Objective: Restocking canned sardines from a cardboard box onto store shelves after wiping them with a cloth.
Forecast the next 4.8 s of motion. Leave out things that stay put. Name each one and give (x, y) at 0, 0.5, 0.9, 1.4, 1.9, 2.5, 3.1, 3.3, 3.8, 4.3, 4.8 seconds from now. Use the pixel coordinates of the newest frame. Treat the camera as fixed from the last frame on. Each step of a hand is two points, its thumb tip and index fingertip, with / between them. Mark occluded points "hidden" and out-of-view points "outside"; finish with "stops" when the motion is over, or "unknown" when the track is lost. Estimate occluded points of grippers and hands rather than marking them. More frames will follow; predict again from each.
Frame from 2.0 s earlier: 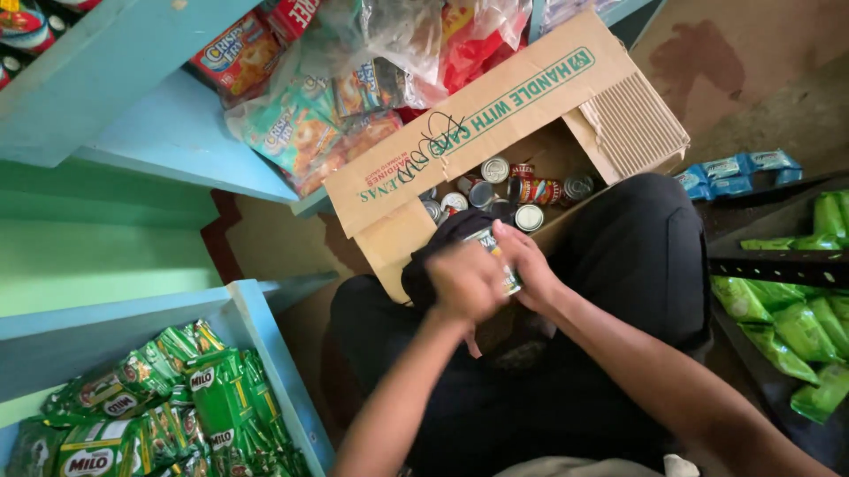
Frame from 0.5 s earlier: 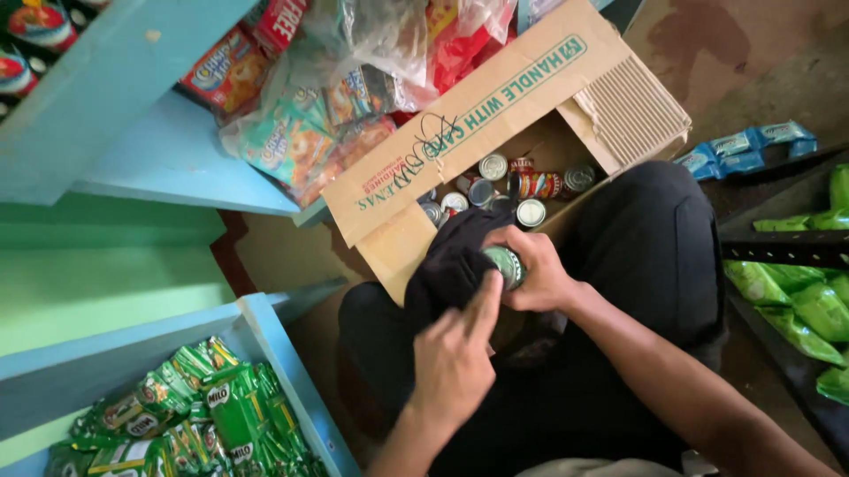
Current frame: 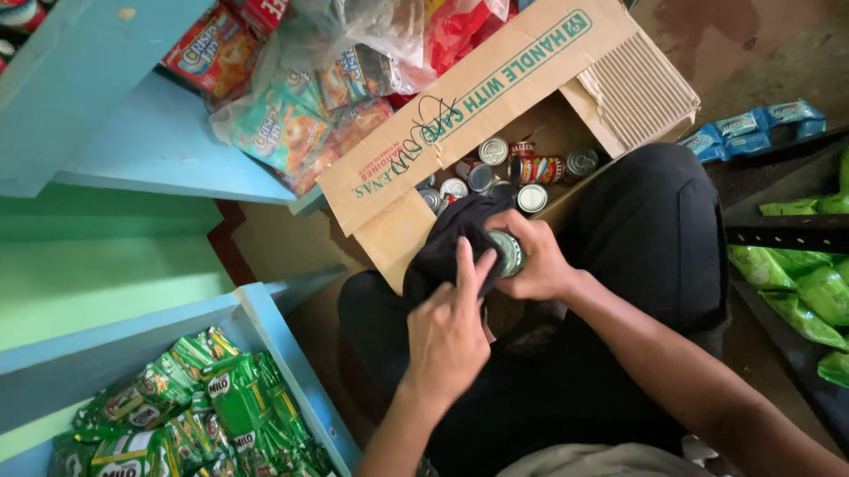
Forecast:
green sardine can: (503, 253) (502, 255) (507, 258) (508, 231) (501, 218) (518, 213) (506, 213) (518, 212) (544, 230) (529, 254) (483, 278)
black cloth: (444, 252) (451, 242) (447, 246) (445, 251) (469, 217) (471, 228) (465, 237) (466, 236) (471, 253) (458, 247) (449, 241)
left hand: (476, 301)/(466, 241) (472, 285)/(466, 222) (480, 295)/(473, 229) (418, 259)/(400, 222) (489, 261)/(514, 219) (497, 267)/(531, 225) (480, 252)/(479, 210) (475, 273)/(490, 247) (555, 301)/(526, 245) (565, 306)/(504, 239) (481, 270)/(466, 266)
right hand: (496, 273)/(489, 234) (495, 281)/(486, 233) (495, 284)/(486, 235) (514, 206)/(492, 210) (512, 185)/(500, 195) (523, 180)/(510, 196) (521, 191)/(500, 203) (530, 211)/(512, 189) (528, 242)/(527, 207) (511, 291)/(502, 236) (456, 309)/(461, 257)

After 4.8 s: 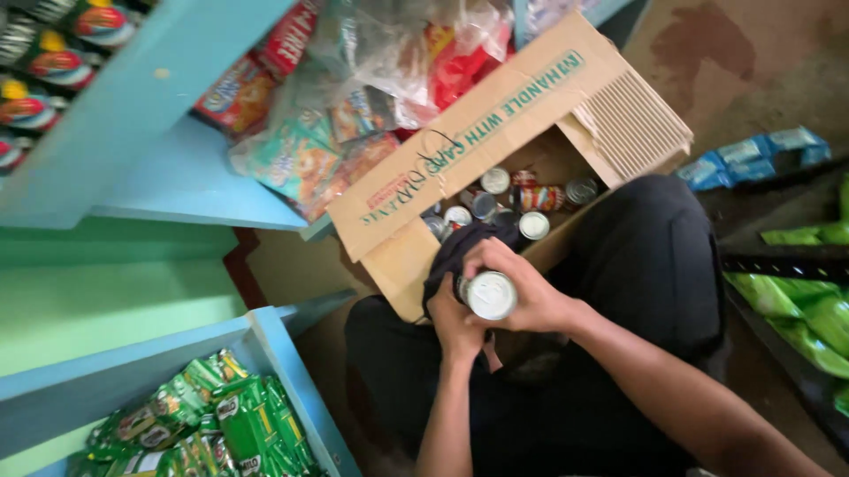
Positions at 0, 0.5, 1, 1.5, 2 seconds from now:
green sardine can: (488, 294) (509, 237) (493, 271) (491, 272) (491, 260)
black cloth: (458, 261) (448, 283) (463, 256) (460, 259) (436, 288)
left hand: (489, 288)/(475, 285) (387, 272)/(397, 260) (502, 271)/(478, 274) (494, 284)/(458, 280) (364, 268)/(363, 276)
right hand: (463, 323)/(467, 274) (481, 265)/(497, 215) (476, 285)/(474, 253) (477, 283)/(475, 251) (480, 294)/(478, 243)

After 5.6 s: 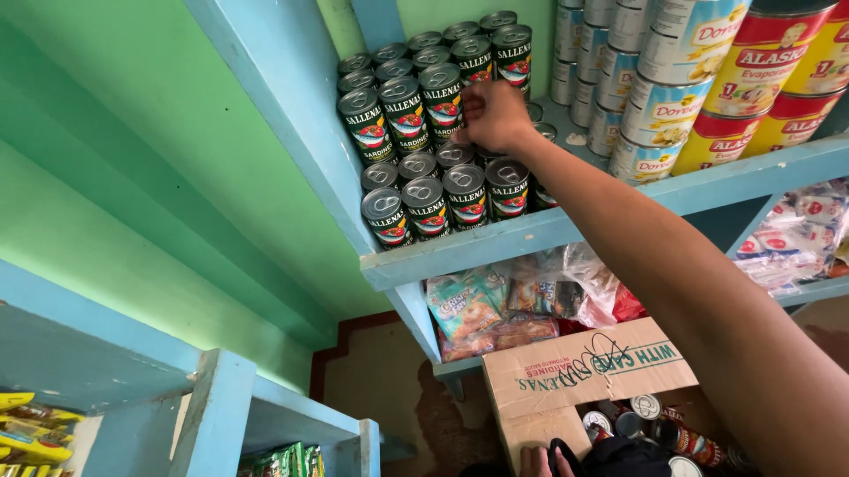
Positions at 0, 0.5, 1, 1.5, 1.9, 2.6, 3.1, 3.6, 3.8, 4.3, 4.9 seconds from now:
black cloth: hidden hidden outside outside (639, 469) (633, 466) outside (645, 473) (650, 475) outside outside
red and white labeled can: hidden hidden hidden (617, 418) (617, 418) (617, 418) (630, 433) (716, 391) (730, 390) hidden hidden
right hand: (457, 138)/(460, 104) (457, 139)/(462, 105) (618, 280)/(627, 243) (720, 439)/(723, 423) (643, 406)/(656, 386) (581, 408)/(594, 403) (649, 445)/(611, 422) (693, 398)/(716, 388) (698, 394)/(723, 386) (632, 407)/(625, 404) (690, 419)/(690, 385)

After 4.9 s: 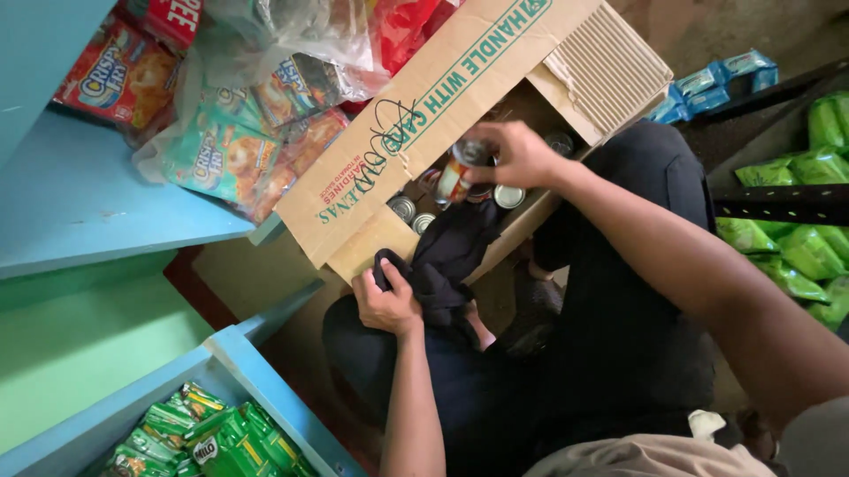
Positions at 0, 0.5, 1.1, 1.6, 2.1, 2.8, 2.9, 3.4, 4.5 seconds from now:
black cloth: (444, 262) (443, 258) (431, 274) (466, 299) (475, 304) (474, 296) (471, 286) (463, 251) (463, 251)
green sardine can: hidden hidden hidden hidden hidden (439, 197) (449, 187) (512, 111) (488, 226)
orange-red labeled can: (459, 172) (494, 133) (532, 97) stops
left hand: (380, 258)/(380, 271) (382, 257)/(381, 270) (384, 256)/(385, 270) (504, 362)/(493, 369) (504, 357)/(493, 360) (506, 349)/(496, 354) (506, 347)/(495, 356) (428, 308)/(432, 311) (381, 175)/(394, 204)
right hand: (466, 182)/(462, 143) (485, 146)/(525, 137) (435, 216)/(410, 187) (443, 221)/(432, 204) (437, 216)/(428, 203) (448, 214)/(442, 183) (463, 192)/(461, 170) (528, 74)/(489, 101) (493, 185)/(468, 217)

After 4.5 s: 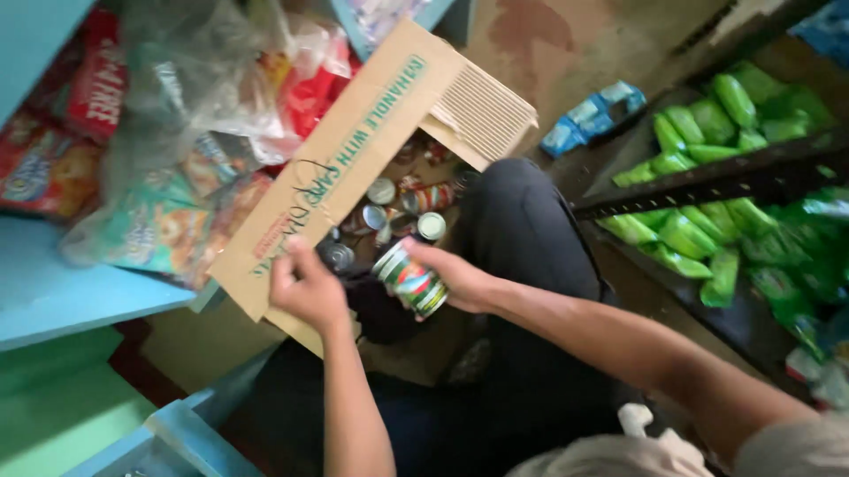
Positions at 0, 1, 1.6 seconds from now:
black cloth: (381, 307) (367, 270) (397, 271)
green sardine can: (411, 280) (414, 279) (433, 285)
left hand: (300, 249)/(317, 273) (365, 239)/(351, 253) (421, 264)/(415, 266)
right hand: (407, 243)/(393, 275) (402, 238)/(393, 264) (420, 238)/(415, 260)

